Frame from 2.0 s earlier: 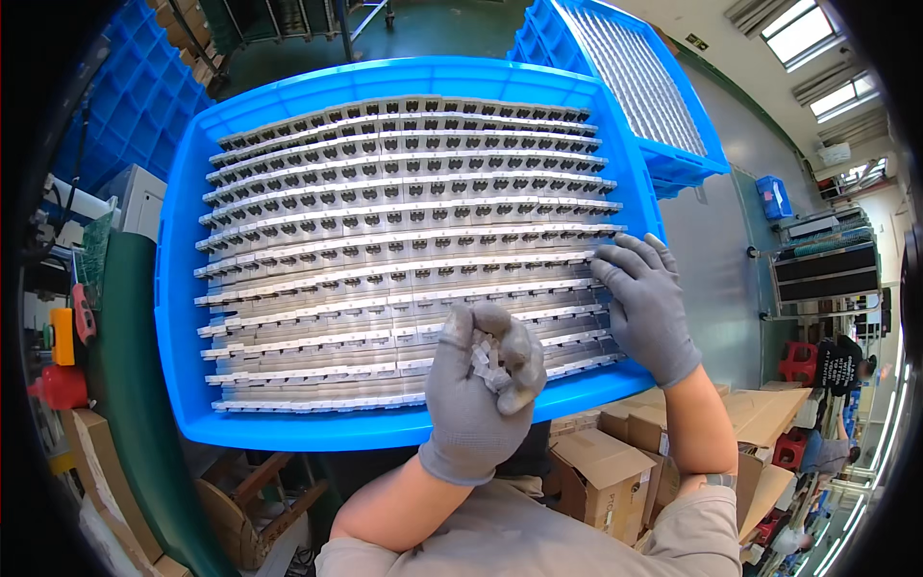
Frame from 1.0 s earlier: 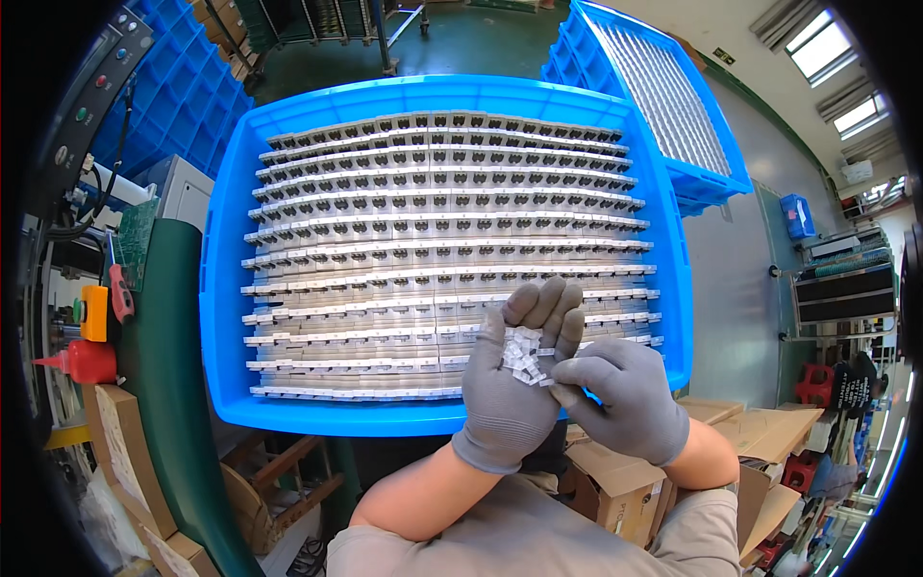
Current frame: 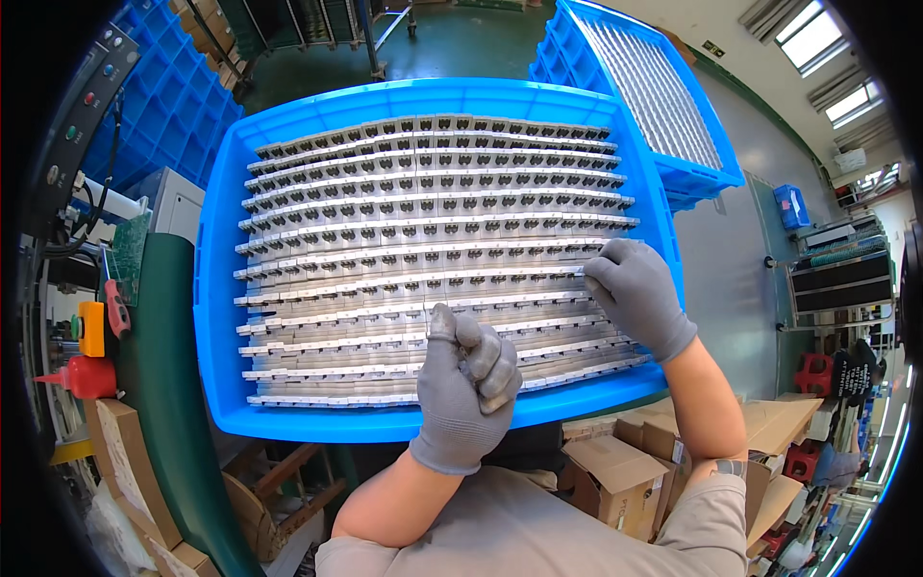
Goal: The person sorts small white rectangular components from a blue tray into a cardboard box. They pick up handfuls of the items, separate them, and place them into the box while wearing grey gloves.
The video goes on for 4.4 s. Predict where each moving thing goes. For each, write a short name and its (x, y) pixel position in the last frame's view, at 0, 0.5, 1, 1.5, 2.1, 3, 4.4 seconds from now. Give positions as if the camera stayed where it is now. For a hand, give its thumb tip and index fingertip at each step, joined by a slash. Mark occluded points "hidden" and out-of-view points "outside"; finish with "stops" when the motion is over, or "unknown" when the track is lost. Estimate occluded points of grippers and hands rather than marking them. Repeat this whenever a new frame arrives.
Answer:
small white rectangular piece: hidden hidden (488, 380) (577, 266) hidden hidden hidden
left hand: (435, 302)/(461, 353) (436, 303)/(464, 348) (430, 314)/(484, 290) (435, 310)/(469, 318) (437, 312)/(471, 319) (434, 316)/(483, 288) (412, 319)/(453, 308)
right hand: (598, 280)/(597, 275) (609, 288)/(595, 272) (506, 395)/(502, 373) (585, 269)/(587, 264) (579, 284)/(577, 272) (512, 364)/(521, 349) (571, 293)/(554, 277)

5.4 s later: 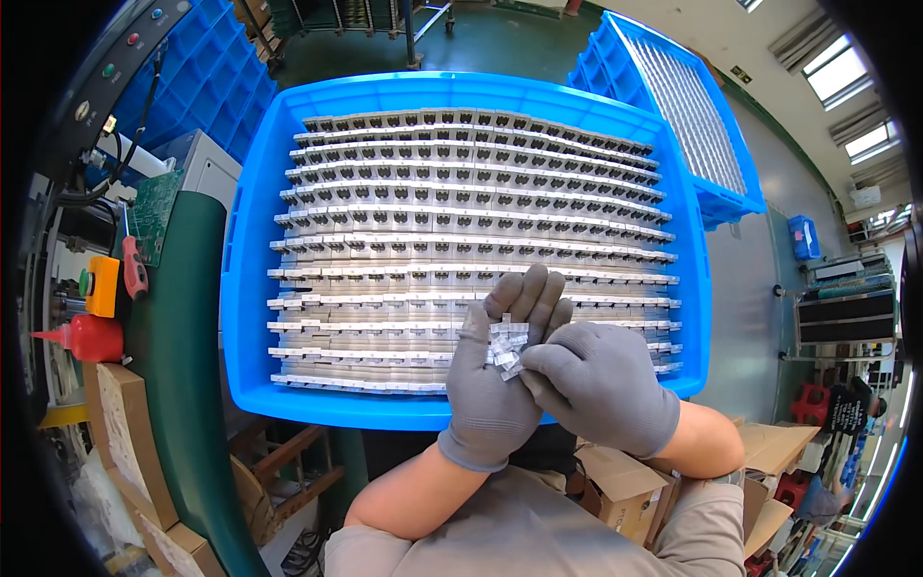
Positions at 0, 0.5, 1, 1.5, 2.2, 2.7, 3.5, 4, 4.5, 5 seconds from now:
handful of small white plastic pieces: (506, 346) (487, 346) (473, 348) (475, 348) (483, 346) (484, 347) (465, 347) (467, 349) (473, 348) (458, 343)
small white rectangular piece: (512, 371) (603, 272) (572, 274) hidden hidden hidden hidden hidden hidden hidden
small white rectangular piece: hidden hidden hidden hidden (493, 368) (502, 356) (557, 272) hidden hidden hidden
small white rectangular piece: hidden hidden hidden hidden hidden hidden hidden hidden (486, 340) (548, 296)
left hand: (465, 305)/(517, 276) (447, 306)/(490, 283) (428, 307)/(473, 285) (430, 308)/(476, 286) (439, 307)/(491, 275) (440, 308)/(490, 277) (428, 306)/(463, 305) (428, 308)/(466, 305) (434, 310)/(479, 276) (418, 308)/(456, 290)
right hand: (528, 378)/(539, 366) (608, 286)/(616, 272) (583, 280)/(587, 275) (592, 289)/(582, 276) (510, 374)/(519, 357) (513, 374)/(517, 354) (570, 280)/(573, 273) (575, 289)/(565, 273) (505, 356)/(497, 332) (554, 300)/(560, 294)

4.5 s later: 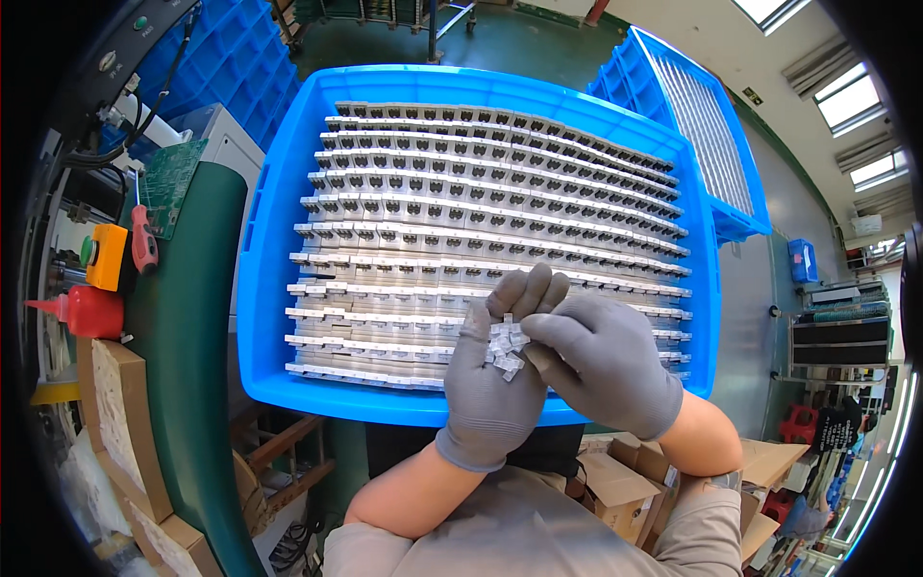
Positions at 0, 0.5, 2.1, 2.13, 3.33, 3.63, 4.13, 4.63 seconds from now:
handful of small white plastic pieces: (505, 346) (490, 341) (482, 338) (482, 338) (463, 337) stops
small white rectangular piece: (521, 339) (582, 299) hidden hidden hidden hidden hidden hidden
small white rectangular piece: hidden hidden (491, 361) (490, 361) (537, 288) (546, 274) hidden hidden
left hand: (467, 307)/(517, 276) (450, 303)/(493, 288) (436, 303)/(488, 272) (436, 303)/(487, 273) (416, 303)/(454, 287) (415, 301)/(449, 296) (417, 301)/(453, 298) (420, 302)/(466, 271)
right hand: (536, 355)/(533, 332) (586, 304)/(595, 298) (513, 376)/(506, 354) (514, 376)/(506, 355) (566, 309)/(570, 303) (557, 279)/(560, 272) (559, 280)/(559, 272) (510, 362)/(506, 340)

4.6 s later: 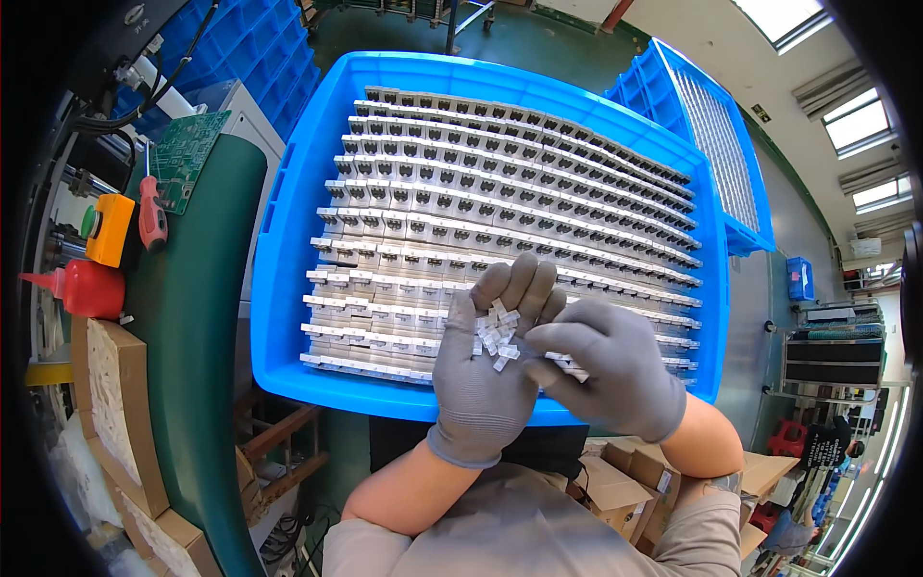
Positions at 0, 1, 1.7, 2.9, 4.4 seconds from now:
handful of small white plastic pieces: (496, 333) (457, 331) (460, 331) (463, 328) (432, 324)
small white rectangular piece: hidden hidden hidden (472, 336) (533, 270)
left hand: (451, 297)/(503, 268) (411, 297)/(458, 275) (414, 298)/(461, 277) (424, 296)/(475, 260) (387, 299)/(427, 279)
right hand: (540, 361)/(539, 339) (569, 277)/(569, 270) (573, 280)/(566, 270) (499, 370)/(481, 354) (544, 276)/(545, 268)

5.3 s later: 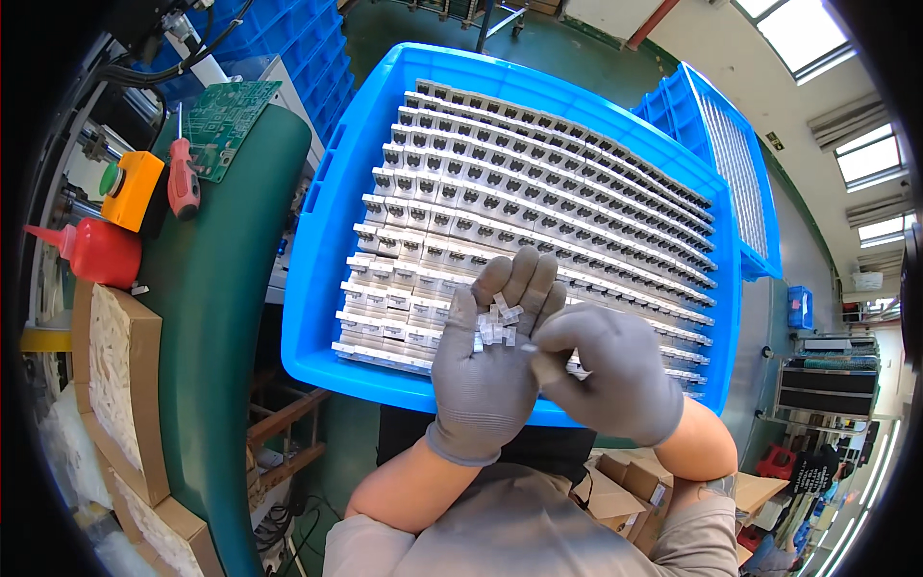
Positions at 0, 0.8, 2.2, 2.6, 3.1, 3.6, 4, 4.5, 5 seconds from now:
handful of small white plastic pieces: (496, 322) (443, 318) (443, 318) (450, 318) (466, 318) (470, 319) (470, 320) (431, 319) (430, 322)
small white rectangular piece: (529, 348) (548, 270) hidden hidden hidden hidden hidden hidden hidden
small white rectangular piece: hidden hidden hidden hidden (489, 327) (489, 335) (489, 328) (543, 256) (531, 264)
left hand: (448, 290)/(502, 260) (392, 289)/(433, 262) (392, 292)/(438, 264) (399, 289)/(449, 252) (420, 289)/(468, 253) (425, 291)/(474, 252) (428, 290)/(477, 252) (385, 284)/(420, 283) (383, 286)/(422, 288)
right hand: (541, 358)/(549, 346) (560, 277)/(562, 274) (570, 305)/(545, 283) (553, 318)/(546, 294) (505, 344)/(515, 331) (505, 347)/(514, 332) (505, 343)/(507, 324) (553, 263)/(557, 256) (542, 271)/(545, 265)

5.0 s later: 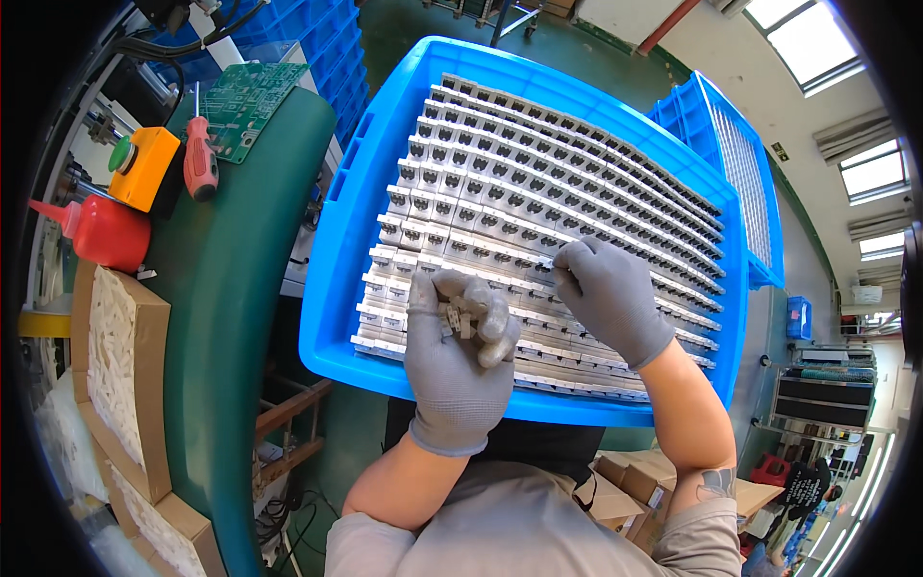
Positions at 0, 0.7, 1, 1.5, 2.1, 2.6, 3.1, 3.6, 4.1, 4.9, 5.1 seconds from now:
handful of small white plastic pieces: (457, 317) (456, 317) (458, 317) (458, 317) (463, 310) (468, 310) (442, 307) stops
small white rectangular piece: hidden hidden hidden hidden hidden (482, 329) (560, 244) (529, 260) hidden hidden hidden
left hand: (409, 279)/(452, 282) (409, 281)/(452, 281) (409, 281)/(452, 282) (414, 280)/(457, 280) (412, 281)/(460, 255) (418, 278)/(472, 247) (393, 275)/(433, 263) (392, 273)/(429, 271) stops
right hand: (562, 271)/(565, 265) (573, 303)/(549, 277) (572, 302)/(549, 276) (582, 300)/(551, 275) (578, 296)/(564, 270) (494, 344)/(498, 330) (566, 251)/(569, 246) (539, 268)/(546, 261) (550, 280)/(535, 265) (561, 308)/(533, 271) (561, 314)/(528, 270)

